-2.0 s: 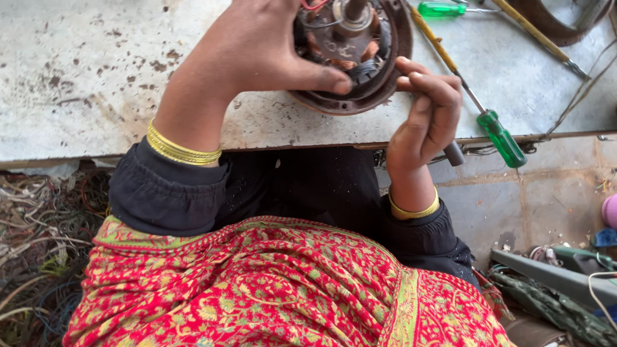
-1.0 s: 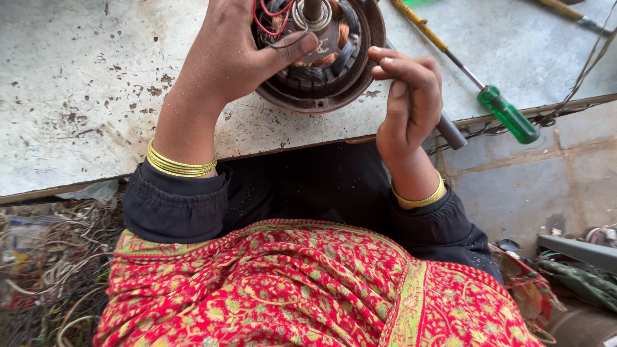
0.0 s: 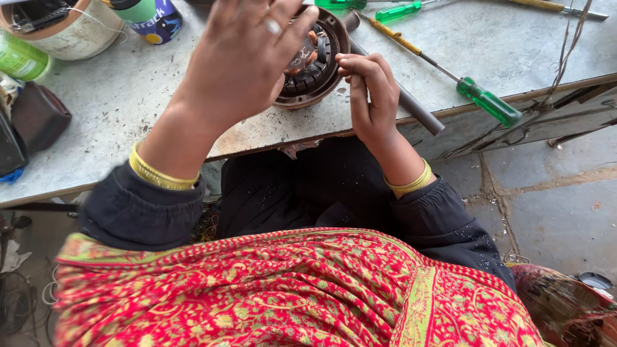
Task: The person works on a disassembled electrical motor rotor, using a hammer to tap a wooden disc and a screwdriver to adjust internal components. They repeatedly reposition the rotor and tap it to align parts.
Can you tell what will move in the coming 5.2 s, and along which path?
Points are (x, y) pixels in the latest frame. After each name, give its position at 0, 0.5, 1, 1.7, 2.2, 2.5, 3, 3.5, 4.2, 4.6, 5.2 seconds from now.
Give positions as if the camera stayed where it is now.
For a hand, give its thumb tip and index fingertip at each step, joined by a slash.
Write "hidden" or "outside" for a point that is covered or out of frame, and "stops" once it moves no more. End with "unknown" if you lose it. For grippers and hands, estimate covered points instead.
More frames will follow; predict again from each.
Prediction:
round fan motor with shaft and cream housing: (303, 56) (305, 53) (303, 55) (307, 52) (291, 58) (280, 57) (281, 53) (282, 53) (276, 53) (274, 51) (284, 51)
claw hammer: (397, 89) (397, 89) (397, 89) (397, 89) (375, 76) (387, 60) (486, 43) (490, 25) (397, 101) (398, 116) (389, 117)
left hand: (271, 53)/(297, 13) (276, 20)/(282, 12) unknown
right hand: (355, 69)/(343, 61) (359, 73)/(349, 62) (358, 71)/(350, 55) (362, 74)/(355, 58) (367, 88)/(379, 60) (385, 76)/(395, 52) (435, 60)/(457, 31) (417, 54)/(440, 11) (390, 117)/(401, 76) (393, 134)/(392, 98) (390, 137)/(385, 99)

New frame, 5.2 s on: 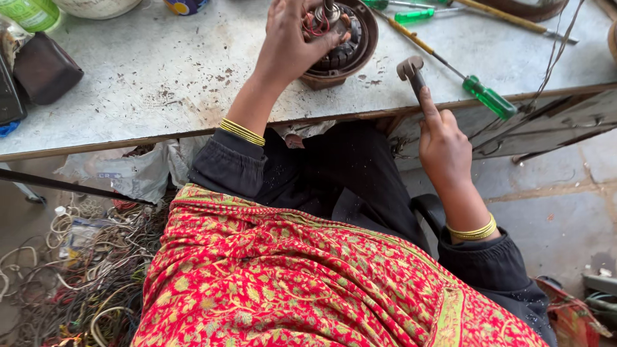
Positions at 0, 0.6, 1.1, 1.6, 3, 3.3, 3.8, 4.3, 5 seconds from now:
round fan motor with shaft and cream housing: (335, 35) (337, 39) (335, 39) (332, 39) (309, 32) (309, 32) (322, 43) (311, 13) outside
claw hammer: (426, 106) (428, 102) (428, 96) (428, 95) (424, 100) (420, 99) (417, 100) (419, 98) (413, 100)
left hand: (337, 35)/outside (338, 32)/(315, 6) unknown
right hand: (425, 125)/(427, 87) (429, 125)/(430, 88) (430, 121)/(432, 85) (430, 121)/(432, 85) (423, 123)/(428, 85) (420, 124)/(424, 86) (418, 122)/(420, 87) (419, 121)/(422, 85) (411, 121)/(417, 85)

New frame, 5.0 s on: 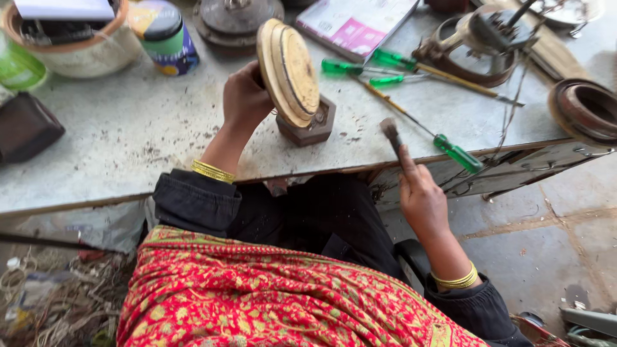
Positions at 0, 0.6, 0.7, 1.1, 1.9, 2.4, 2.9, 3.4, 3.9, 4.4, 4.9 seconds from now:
round fan motor with shaft and cream housing: (288, 73) (277, 89) (278, 90) (281, 87) (278, 92) (281, 101) (275, 91) (277, 89) (273, 90) (280, 92) (272, 86)
claw hammer: (403, 156) (407, 150) (407, 151) (410, 152) (405, 151) (407, 163) (404, 152) (405, 154) (402, 159) (397, 163) (402, 170)
left hand: (289, 86)/(277, 66) (286, 103)/(277, 76) (285, 103)/(278, 78) (277, 108)/(264, 79) (250, 106)/(259, 76) (288, 127)/(276, 92) (290, 119)/(272, 80) (294, 116)/(289, 97) (273, 107)/(284, 92) (278, 110)/(292, 95) (278, 107)/(282, 82)
right hand: (403, 176)/(406, 144) (406, 172)/(409, 140) (406, 172)/(409, 140) (408, 173)/(412, 140) (405, 173)/(409, 141) (402, 181)/(407, 148) (401, 175)/(407, 144) (403, 177)/(408, 146) (398, 180)/(406, 149) (390, 181)/(397, 148) (391, 182)/(396, 171)

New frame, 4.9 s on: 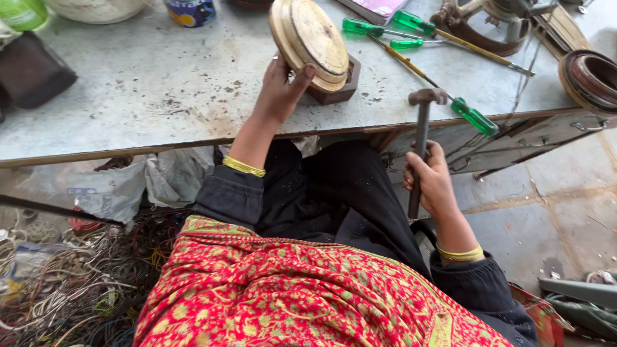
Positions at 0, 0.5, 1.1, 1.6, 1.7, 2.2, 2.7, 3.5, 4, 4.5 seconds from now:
round fan motor with shaft and cream housing: (309, 43) (311, 49) (309, 58) (315, 49) (314, 44) (321, 48) (320, 50) (318, 54) (319, 50) (322, 51)
claw hammer: (421, 143) (433, 137) (408, 99) (451, 132) (390, 88) (446, 134) (558, 131) (525, 109) (555, 96) (572, 104)
left hand: (311, 68)/(307, 47) (318, 73)/(264, 24) (320, 76)/(270, 21) (321, 75)/(276, 21) (323, 76)/(279, 20) (328, 71)/(282, 22) (324, 77)/(280, 22) (323, 81)/(278, 24) (321, 76)/(276, 24) (324, 79)/(280, 28)
right hand: (410, 154)/(414, 144) (427, 158)/(445, 132) (409, 126)/(415, 101) (465, 122)/(463, 101) (412, 127)/(414, 108) (441, 125)/(437, 112) (555, 124)/(542, 122) (447, 113)/(475, 83) (520, 99)/(539, 73) (543, 104)/(571, 70)

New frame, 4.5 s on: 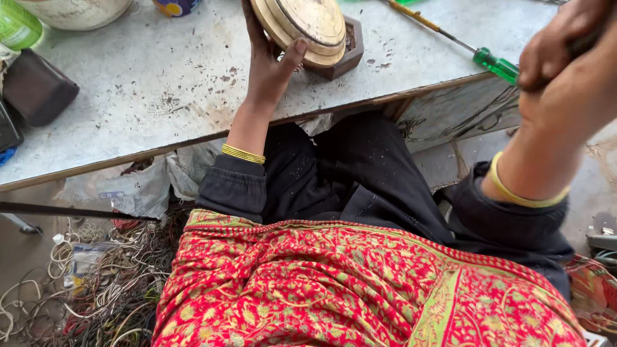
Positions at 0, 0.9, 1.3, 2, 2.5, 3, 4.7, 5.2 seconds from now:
round fan motor with shaft and cream housing: (299, 19) (306, 24) (302, 24) (306, 19) (311, 24) (304, 25) (326, 15) (326, 28)
claw hammer: (593, 37) (448, 54) (375, 55) (461, 51) (414, 88) (413, 90) (408, 96) (416, 96)
left hand: (306, 52)/(250, 1) (311, 63)/(257, 2) (314, 60)/(258, 1) (307, 51)/outside (277, 45)/outside (290, 46)/(272, 7) outside outside
right hand: (556, 42)/outside (463, 65)/(474, 33) (412, 90)/(417, 65) (438, 95)/(474, 50) (403, 133)/(428, 96) (399, 140)/(424, 104) (394, 145)/(418, 110) (400, 145)/(427, 111)

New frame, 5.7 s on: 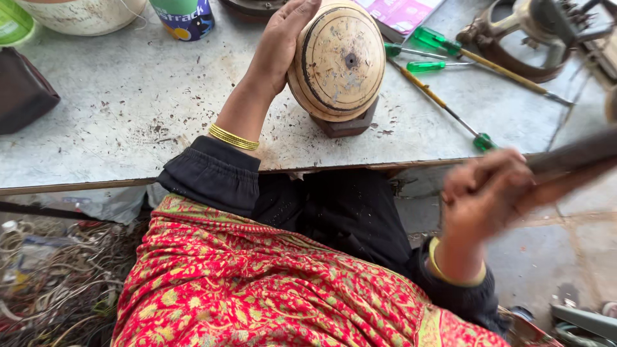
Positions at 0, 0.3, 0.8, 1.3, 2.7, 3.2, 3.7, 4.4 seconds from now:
round fan motor with shaft and cream housing: (337, 62) (331, 63) (335, 53) (334, 49) (385, 111) (376, 112) stops
claw hammer: (559, 162) (462, 82) (514, 96) (435, 100) (443, 120) stops
left hand: (311, 1)/(329, 8) (302, 10)/(318, 12) (300, 4)/(312, 22) (313, 11)/outside (372, 164)/(384, 127) (360, 140)/(362, 125) (361, 132)/(357, 120) (354, 131)/(350, 122)
right hand: (436, 162)/(468, 129) (430, 139)/(459, 87) (452, 147)/(478, 124) (428, 134)/(454, 100) (389, 173)/(428, 127) (376, 173)/(416, 130) (378, 165)/(417, 124) (375, 159)/(413, 124)

